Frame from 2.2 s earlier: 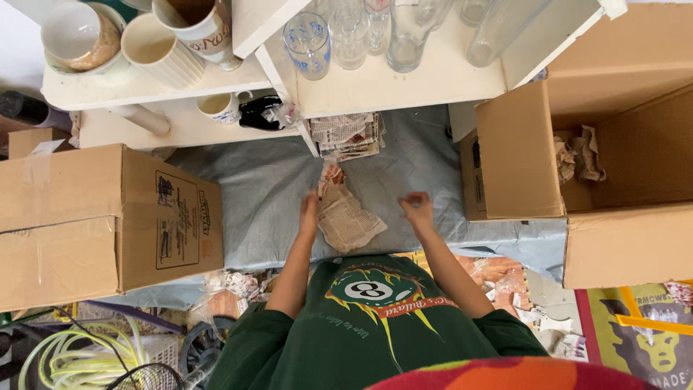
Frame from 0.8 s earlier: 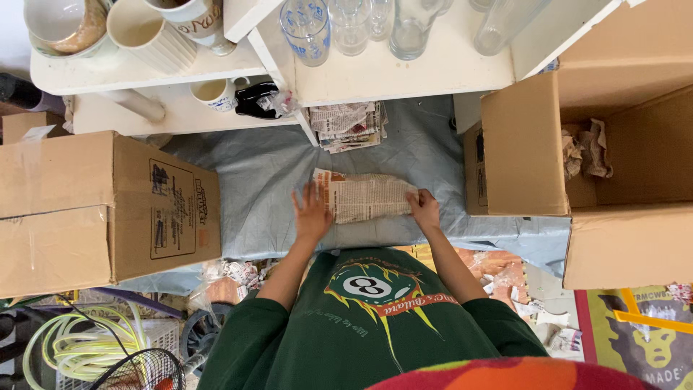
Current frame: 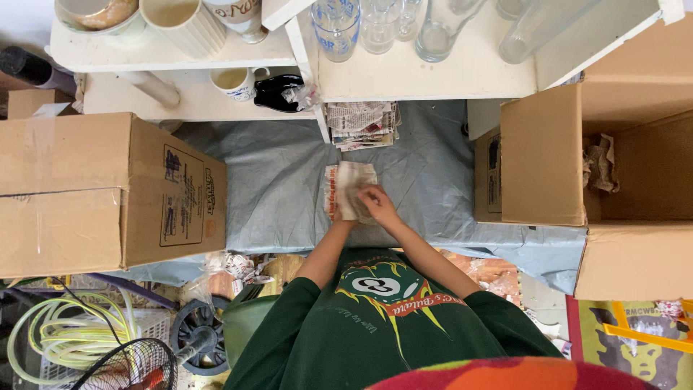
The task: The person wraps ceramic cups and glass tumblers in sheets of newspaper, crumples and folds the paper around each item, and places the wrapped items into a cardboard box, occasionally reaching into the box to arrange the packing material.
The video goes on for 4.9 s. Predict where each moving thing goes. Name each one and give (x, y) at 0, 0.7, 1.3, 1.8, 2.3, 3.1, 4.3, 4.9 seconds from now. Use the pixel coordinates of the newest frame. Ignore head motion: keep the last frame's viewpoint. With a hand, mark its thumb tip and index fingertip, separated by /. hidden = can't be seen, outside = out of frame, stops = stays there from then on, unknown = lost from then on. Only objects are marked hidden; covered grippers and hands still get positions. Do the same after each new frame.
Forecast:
flattened newspaper sheet: (351, 190) (351, 193) (360, 188) (349, 201) (341, 201) (393, 168) (359, 130) (356, 131)
left hand: (370, 195)/(362, 173) (371, 193)/(363, 171) (329, 178)/(336, 173) (346, 194)/(338, 182) (329, 201)/(310, 192) (364, 159)/(360, 144) (359, 141)/(352, 129) (352, 142)/(349, 134)
right hand: (360, 191)/(360, 189) (342, 208)/(344, 180) (333, 206)/(334, 180) (357, 207)/(364, 182) (343, 215)/(342, 189) (418, 167)/(407, 164) (329, 102)/(329, 88) (331, 100)/(331, 84)

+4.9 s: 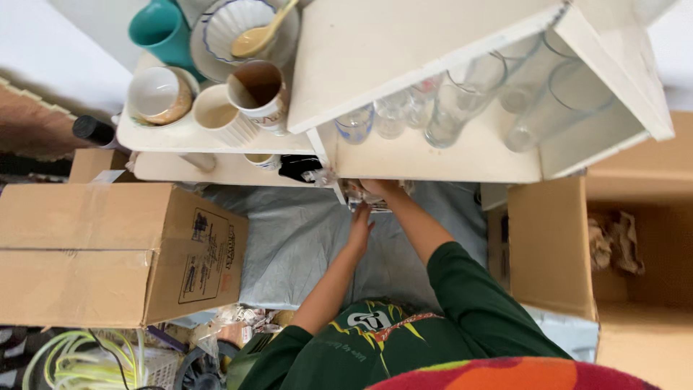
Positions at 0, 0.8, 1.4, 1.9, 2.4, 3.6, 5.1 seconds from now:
open cardboard box: (617, 244) (617, 244) (573, 221) (567, 235) (565, 233) (613, 240) (588, 216)
large crumpled newspaper ball: (599, 245) (599, 245) (599, 245) (599, 245) (568, 245) outside (382, 247)
small crumpled newspaper piece: (626, 242) (626, 242) (626, 242) (591, 257) (549, 213) (624, 255) (349, 277)
left hand: (368, 202)/(365, 194) (494, 262)/(505, 255) (590, 217)/(589, 211) (577, 259)/(583, 255) (537, 231)/(526, 211) (639, 244)/(643, 191) (471, 284)/(469, 253)
right hand: (349, 165)/(351, 151) (669, 351)/(669, 326) (659, 310)/(651, 321) (644, 346)/(633, 348) (647, 343)/(635, 344) (672, 314)/(659, 323) outside

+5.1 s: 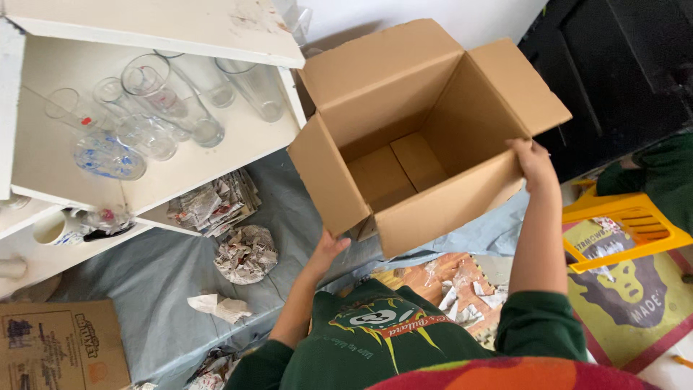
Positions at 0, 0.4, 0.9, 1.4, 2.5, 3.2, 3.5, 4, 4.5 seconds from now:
open cardboard box: (412, 141) (497, 154) (601, 141) (597, 161) (514, 110) stops
small crumpled newspaper piece: (220, 308) (220, 308) (220, 308) (220, 308) (220, 308) (220, 308) (220, 308) (233, 292) (209, 289)
left hand: (347, 242)/(337, 219) (417, 243)/(400, 196) (506, 59)/(508, 58) (502, 65)/(499, 72) (423, 155)/(415, 147) (346, 236)/(349, 230) (265, 273)/(263, 266) (252, 281)/(230, 275) (226, 280)/(224, 274)
right hand: (512, 142)/(516, 139) (636, 168)/(640, 172) outside (630, 260)/(618, 257) (530, 185)/(521, 171) (440, 210)/(445, 200) (334, 230)/(332, 222) (268, 260)/(269, 229) (258, 271)/(261, 246)

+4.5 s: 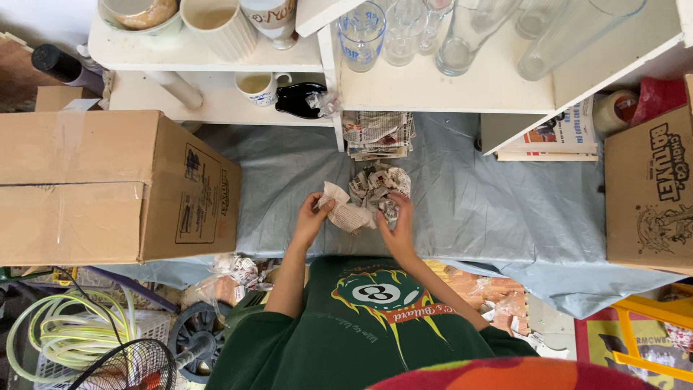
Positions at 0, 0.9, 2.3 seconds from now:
small crumpled newspaper piece: (344, 209) (356, 194) (376, 176)
left hand: (332, 202)/(330, 195) (351, 190)/(353, 196) (348, 179)/(343, 175)
right hand: (377, 213)/(391, 191) (364, 200)/(372, 185) (402, 186)/(387, 177)

